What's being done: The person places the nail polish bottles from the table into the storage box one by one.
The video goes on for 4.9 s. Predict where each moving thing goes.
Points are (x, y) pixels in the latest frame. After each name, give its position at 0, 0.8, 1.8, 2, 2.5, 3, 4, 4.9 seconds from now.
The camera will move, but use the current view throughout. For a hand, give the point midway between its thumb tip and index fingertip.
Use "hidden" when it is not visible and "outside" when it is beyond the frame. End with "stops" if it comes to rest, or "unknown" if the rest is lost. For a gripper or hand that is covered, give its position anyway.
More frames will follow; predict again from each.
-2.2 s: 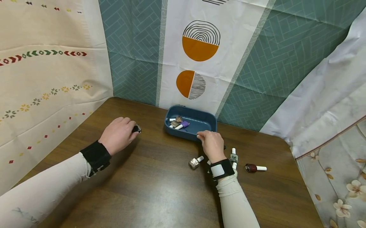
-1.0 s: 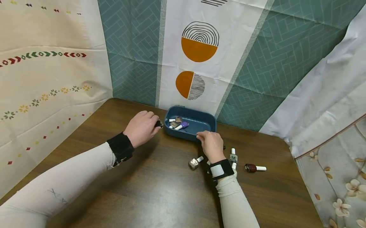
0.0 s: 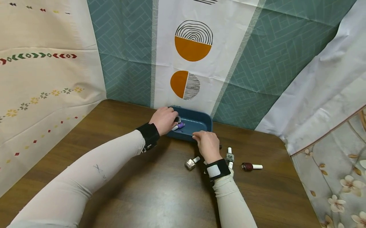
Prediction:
black nail polish bottle: (177, 119) (184, 125) (184, 129) stops
left hand: (174, 120) (182, 127) (183, 129) (183, 129) (180, 124) (175, 122) (172, 132) (172, 131)

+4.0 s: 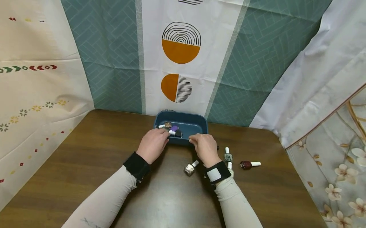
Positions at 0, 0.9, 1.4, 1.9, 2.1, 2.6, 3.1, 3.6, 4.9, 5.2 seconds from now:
right hand: (188, 139) (188, 140) (188, 141) (200, 144) (205, 145) (228, 151) (242, 157) (247, 164) (252, 171) (252, 171)

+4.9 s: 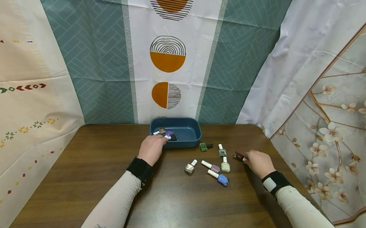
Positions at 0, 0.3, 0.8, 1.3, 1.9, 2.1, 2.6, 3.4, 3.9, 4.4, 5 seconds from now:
dark red nail polish bottle: (240, 157) (240, 157) (239, 155) (230, 150) (214, 143) (208, 141) (197, 136) (186, 129) (183, 129) (183, 131) (183, 134)
right hand: (244, 162) (244, 162) (243, 160) (234, 156) (218, 148) (212, 145) (200, 140) (190, 133) (188, 133) (187, 135) (186, 137)

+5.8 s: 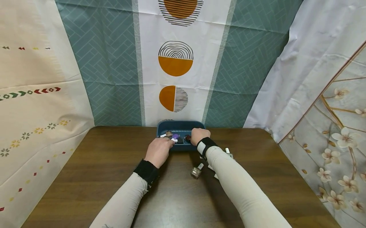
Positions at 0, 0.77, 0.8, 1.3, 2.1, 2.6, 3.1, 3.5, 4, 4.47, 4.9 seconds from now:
right hand: (192, 141) (191, 141) (191, 141) (191, 141) (186, 133) (191, 134) (197, 140) (202, 147) (211, 156) (215, 163) (215, 168)

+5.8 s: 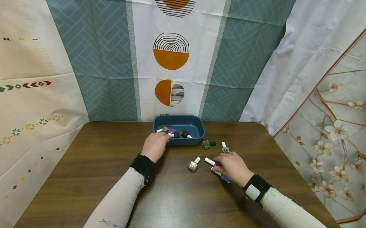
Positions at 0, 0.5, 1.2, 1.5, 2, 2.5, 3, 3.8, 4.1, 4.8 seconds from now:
mauve nail polish bottle: (215, 164) (215, 164) (215, 165) (215, 165) (215, 160) (213, 153) (208, 142) (199, 131) (197, 129) (193, 127)
right hand: (212, 167) (211, 167) (212, 166) (212, 165) (212, 162) (210, 154) (205, 144) (197, 133) (195, 131) (190, 129)

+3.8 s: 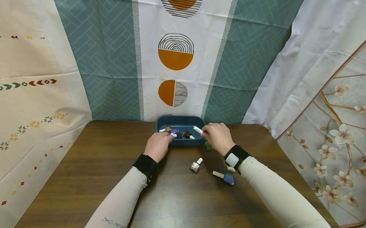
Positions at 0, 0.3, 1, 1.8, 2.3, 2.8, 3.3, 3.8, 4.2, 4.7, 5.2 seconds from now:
mauve nail polish bottle: (203, 132) (201, 130) (196, 128) (193, 131) (193, 131) stops
right hand: (200, 134) (198, 132) (193, 129) (192, 133) (191, 133) (192, 134) (191, 134) (192, 134) (192, 135) (192, 134) (189, 128)

